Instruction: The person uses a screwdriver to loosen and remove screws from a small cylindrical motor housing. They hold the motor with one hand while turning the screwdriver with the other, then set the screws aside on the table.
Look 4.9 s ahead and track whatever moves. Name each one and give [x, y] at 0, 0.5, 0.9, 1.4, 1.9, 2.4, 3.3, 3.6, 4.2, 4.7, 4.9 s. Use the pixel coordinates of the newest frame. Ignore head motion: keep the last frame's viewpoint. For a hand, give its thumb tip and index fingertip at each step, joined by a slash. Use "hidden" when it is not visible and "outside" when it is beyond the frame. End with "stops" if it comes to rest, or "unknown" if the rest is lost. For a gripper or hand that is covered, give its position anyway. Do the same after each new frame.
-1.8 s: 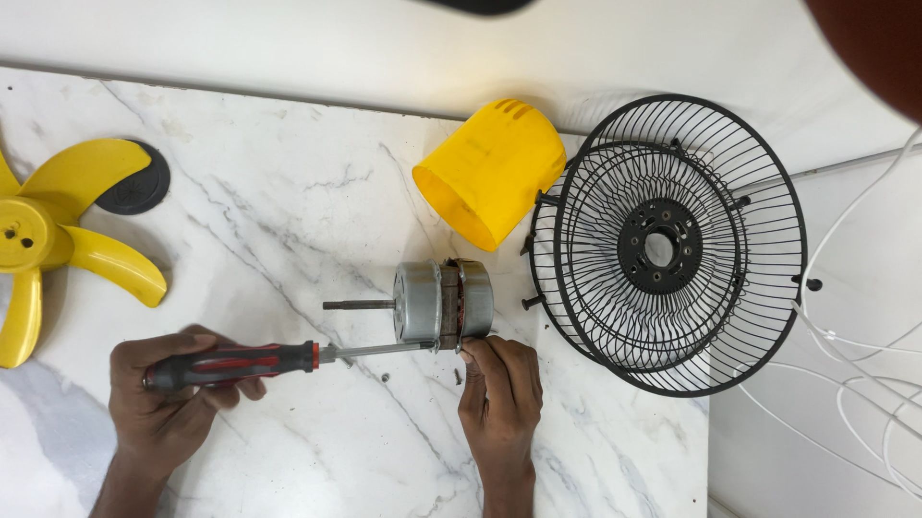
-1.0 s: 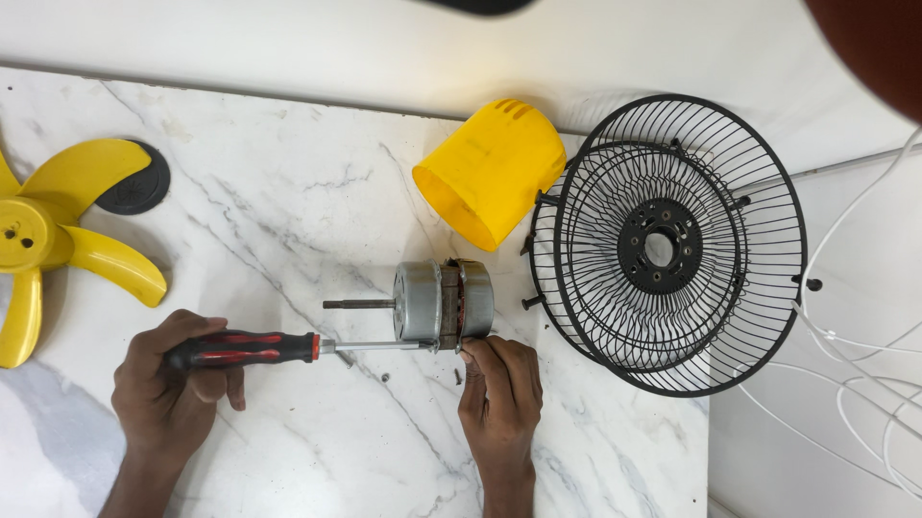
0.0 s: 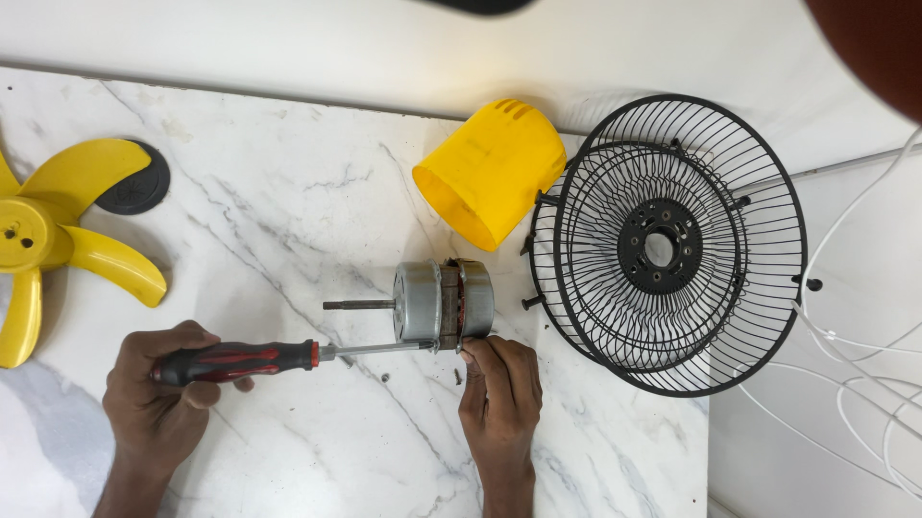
red and black screwdriver: [277, 358] [277, 361] [281, 353] [287, 340] [282, 341] [282, 339] [281, 343] [290, 353] [286, 340] [281, 341] [282, 349]
left hand: [226, 366]/[198, 327] [218, 376]/[193, 332] [224, 357]/[206, 331] [219, 332]/[229, 322] [217, 337]/[219, 302] [237, 359]/[223, 315] [239, 361]/[217, 305] [214, 339]/[205, 305] [240, 359]/[214, 317] [208, 357]/[189, 314] [216, 350]/[208, 322]

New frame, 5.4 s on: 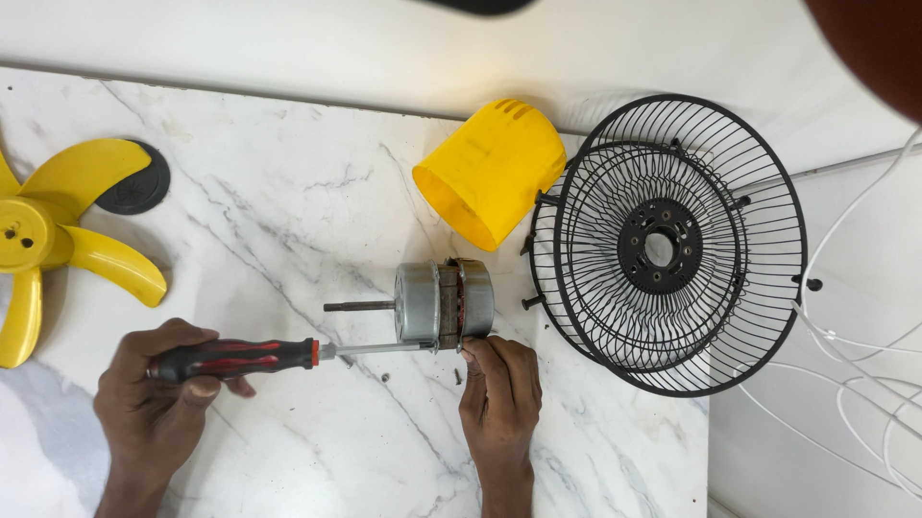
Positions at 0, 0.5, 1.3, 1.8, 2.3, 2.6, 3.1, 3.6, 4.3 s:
red and black screwdriver: [277, 355] [277, 359] [279, 359] [279, 367] [279, 375] [279, 361] [282, 354] [283, 351] [288, 345]
left hand: [221, 363]/[199, 327] [228, 359]/[189, 330] [228, 384]/[189, 343] [236, 382]/[207, 340] [248, 412]/[208, 360] [242, 391]/[190, 348] [202, 375]/[200, 341] [211, 363]/[204, 328] [237, 366]/[196, 322]

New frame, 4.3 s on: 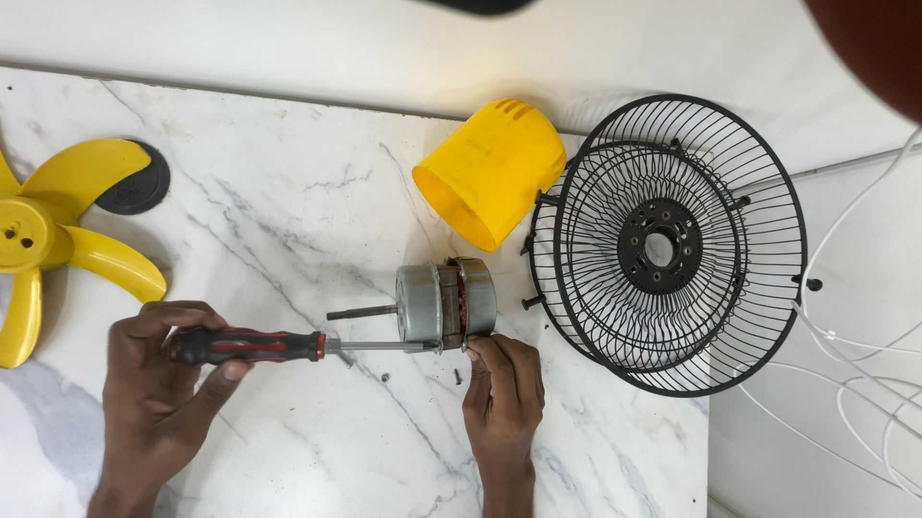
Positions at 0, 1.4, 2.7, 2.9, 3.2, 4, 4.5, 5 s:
red and black screwdriver: [288, 345] [290, 359] [290, 350] [290, 341] [293, 354] [288, 351] [296, 367] [290, 346]
left hand: [237, 366]/[196, 322] [245, 369]/[227, 332] [218, 350]/[201, 324] [234, 370]/[213, 326] [220, 349]/[223, 323] [244, 378]/[214, 325] [220, 355]/[225, 338] [224, 362]/[215, 320]

